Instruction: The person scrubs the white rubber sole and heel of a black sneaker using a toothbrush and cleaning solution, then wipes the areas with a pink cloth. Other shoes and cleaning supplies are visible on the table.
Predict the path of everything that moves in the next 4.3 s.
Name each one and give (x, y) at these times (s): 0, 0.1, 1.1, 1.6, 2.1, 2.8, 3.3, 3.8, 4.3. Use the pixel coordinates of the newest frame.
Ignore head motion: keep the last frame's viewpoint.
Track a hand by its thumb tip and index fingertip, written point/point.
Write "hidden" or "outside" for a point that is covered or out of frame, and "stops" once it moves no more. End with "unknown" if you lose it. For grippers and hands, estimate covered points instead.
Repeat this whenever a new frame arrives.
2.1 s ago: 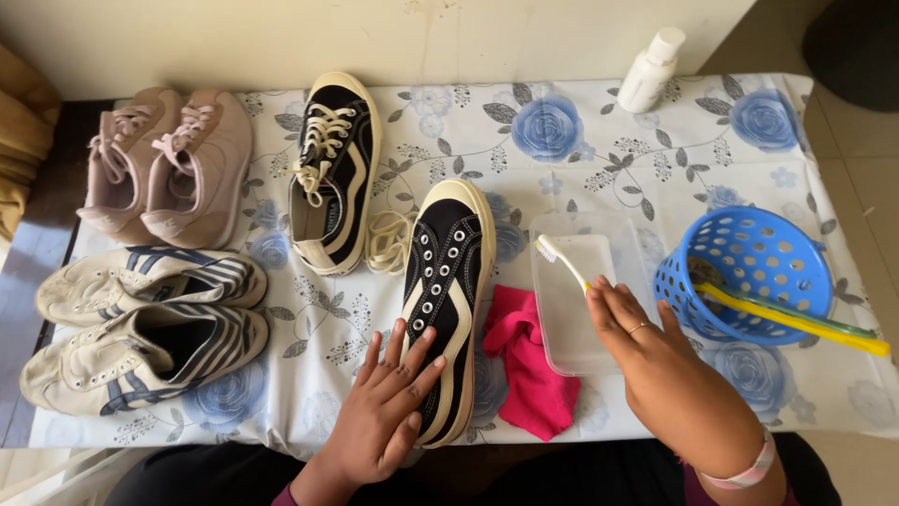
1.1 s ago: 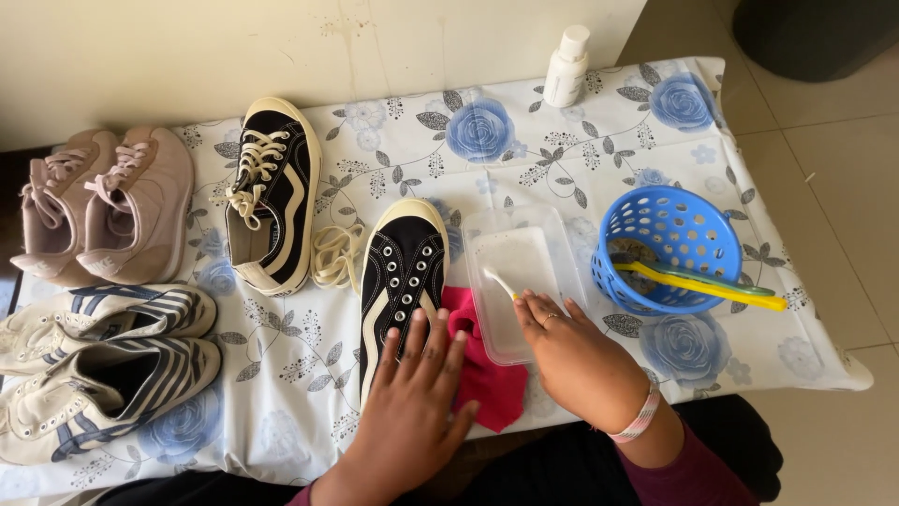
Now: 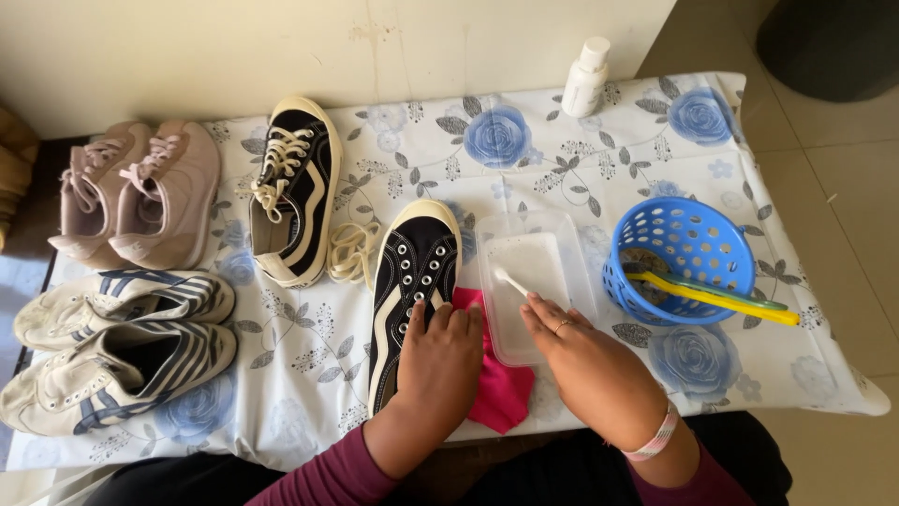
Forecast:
white and yellow toothbrush: (530, 297) (530, 294) (549, 312) stops
pink cloth: (499, 377) (499, 377) (471, 309) (475, 318) (478, 322) (470, 364) (467, 398) (459, 412) (459, 406)
left hand: (467, 341)/(472, 306) (464, 334)/(470, 332) (427, 340)/(429, 292) (442, 353)/(423, 300) (446, 383)/(419, 304) (438, 382)/(415, 307) (434, 377)/(414, 306) stops
right hand: (577, 354)/(522, 309) (562, 355)/(512, 311) (447, 345)/(424, 299) (458, 353)/(425, 313) (453, 357)/(427, 314) (456, 387)/(422, 355) (455, 414)/(422, 381) (427, 445)/(403, 442) (414, 445)/(403, 452)

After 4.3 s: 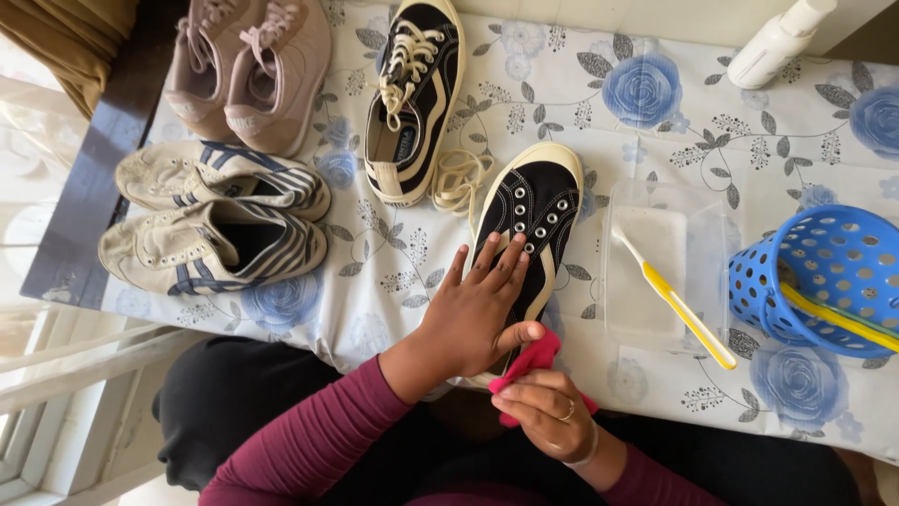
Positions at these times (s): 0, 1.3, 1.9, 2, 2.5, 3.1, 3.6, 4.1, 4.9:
pink cloth: (531, 363) (531, 385) (531, 384) (529, 367) (535, 361) (534, 379) (531, 381) (530, 365) (531, 373)
right hand: (502, 392)/(494, 397) (529, 358)/(522, 356) (530, 359)/(522, 355) (527, 382)/(512, 382) (511, 390)/(504, 387) (529, 363)/(521, 371) (545, 340)/(524, 330) (528, 347)/(535, 295) (532, 327)/(532, 278)

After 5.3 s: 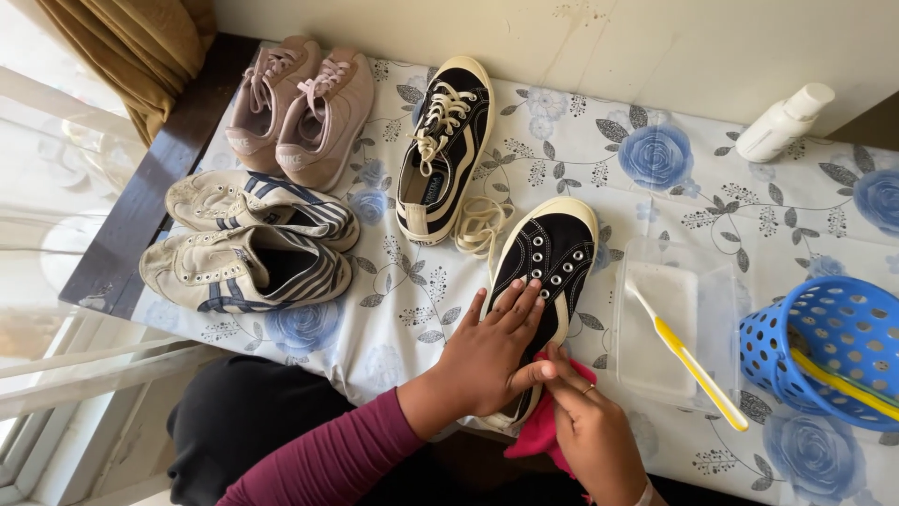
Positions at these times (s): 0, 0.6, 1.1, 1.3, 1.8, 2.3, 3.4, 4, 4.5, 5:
white and yellow toothbrush: (683, 353) (683, 353) (683, 353) (683, 353) (683, 353) (683, 353) (683, 353) (664, 326) (663, 337) (665, 344)
pink cloth: (542, 419) (545, 399) (546, 405) (543, 406) (565, 390) (557, 398) (548, 403) (581, 427) stops
left hand: (558, 372)/(542, 299) (556, 375)/(545, 299) (556, 374)/(543, 301) (555, 373)/(543, 300) (555, 371)/(541, 300) (553, 370)/(540, 301) (554, 373)/(542, 302) (618, 406)/(608, 320) (660, 406)/(656, 294) (637, 414)/(635, 283)
right hand: (563, 393)/(541, 359) (564, 324)/(557, 294) (548, 355)/(550, 308) (553, 362)/(547, 315) (556, 391)/(537, 351) (571, 414)/(543, 388) (570, 360)/(580, 324) (648, 367)/(649, 321) (700, 377)/(689, 329) (699, 389)/(692, 342)

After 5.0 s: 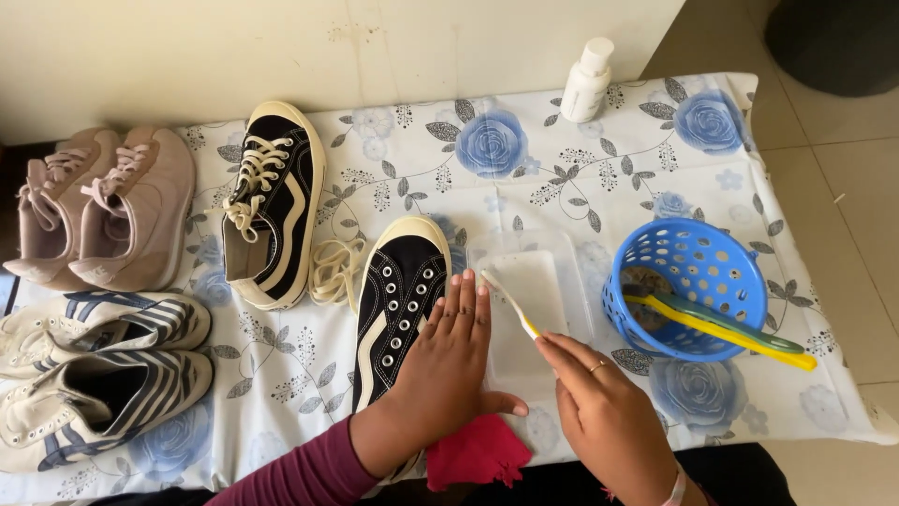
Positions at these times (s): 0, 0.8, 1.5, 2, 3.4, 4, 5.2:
white and yellow toothbrush: (535, 335) (547, 315) (542, 316) (547, 318) (537, 335) (517, 344) (524, 323)
left hand: (529, 413)/(481, 289) (531, 411)/(482, 290) (532, 410)/(482, 289) (530, 407)/(479, 285) (530, 410)/(475, 287) (521, 399)/(476, 287) (466, 432)/(423, 326)
right hand: (558, 379)/(538, 336) (569, 363)/(548, 318) (562, 376)/(543, 318) (561, 381)/(535, 329) (550, 387)/(519, 342) (531, 405)/(494, 368) (563, 364)/(555, 305)

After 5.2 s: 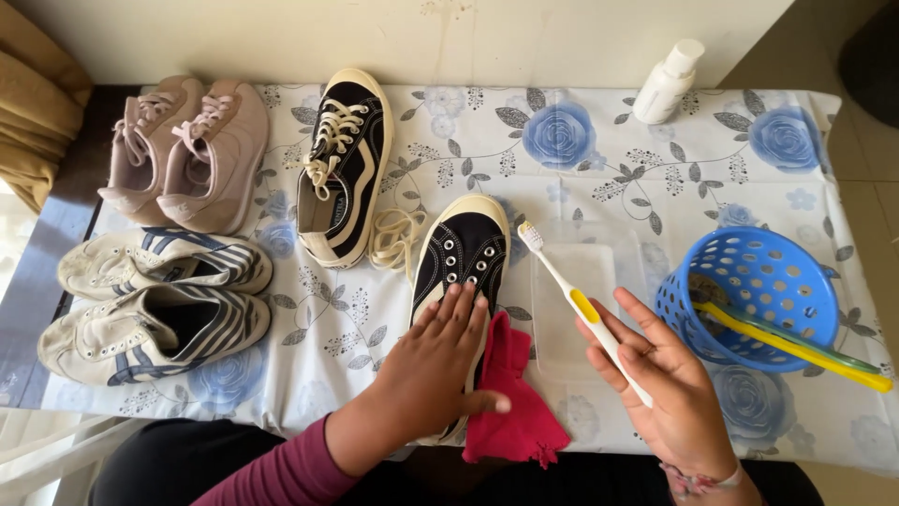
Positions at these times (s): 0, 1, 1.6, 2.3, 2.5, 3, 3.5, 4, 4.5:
white and yellow toothbrush: (584, 309) (536, 339) (513, 310) (570, 194) (598, 189) (638, 173) (579, 186) (591, 306) (573, 342)
black sneaker without laces: (454, 302) (452, 307) (442, 303) (436, 257) (422, 248) (431, 242) (441, 244) (435, 251) (430, 255)
left hand: (513, 406)/(481, 299) (454, 441)/(481, 407) (453, 380)/(485, 350) (439, 221)/(475, 165) (364, 251)/(456, 177) (374, 348)/(460, 211) (475, 365)/(439, 186) (482, 362)/(418, 202) (476, 364)/(414, 214)
right hand: (625, 351)/(618, 295) (570, 385)/(556, 335) (505, 365)/(534, 329) (524, 268)/(586, 232) (547, 264)/(613, 230) (572, 244)/(650, 221) (531, 255)/(606, 215) (612, 359)/(609, 312) (603, 374)/(593, 324)

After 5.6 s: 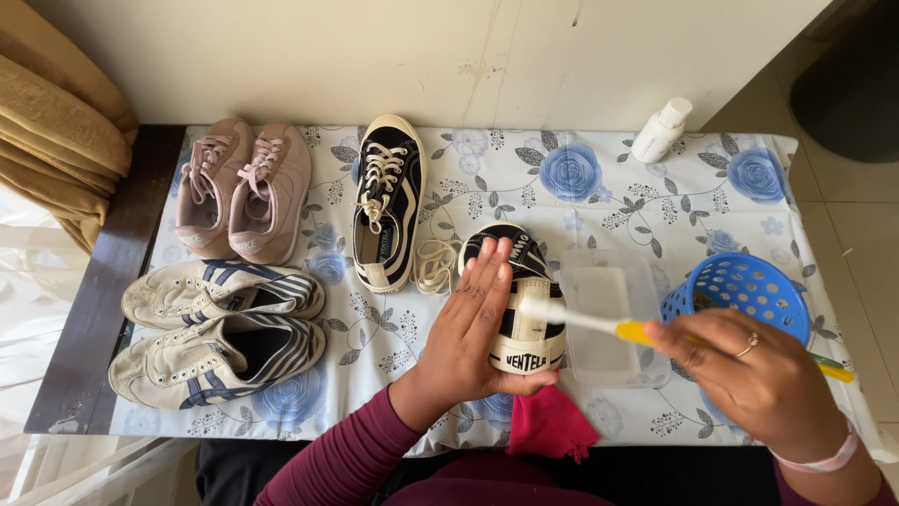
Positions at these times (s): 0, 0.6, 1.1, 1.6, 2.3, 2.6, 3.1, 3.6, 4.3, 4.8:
white and yellow toothbrush: (632, 332) (628, 358) (644, 323) (636, 332) (632, 339) (629, 349) (640, 337) (647, 331) (637, 346) (641, 328)
left hand: (557, 384)/(508, 272) (558, 384)/(501, 274) (561, 389)/(502, 277) (560, 390)/(494, 278) (562, 394)/(496, 281) (561, 397)/(498, 282) (557, 395)/(494, 282) (559, 395)/(499, 289) (554, 395)/(491, 287) (557, 400)/(499, 291)
right hand: (678, 345)/(655, 326) (695, 368)/(649, 358) (692, 350)/(667, 328) (707, 353)/(659, 342) (700, 368)/(659, 346) (706, 376)/(653, 354) (712, 365)/(666, 342) (706, 361)/(670, 336) (691, 379)/(659, 352) (701, 350)/(663, 329)

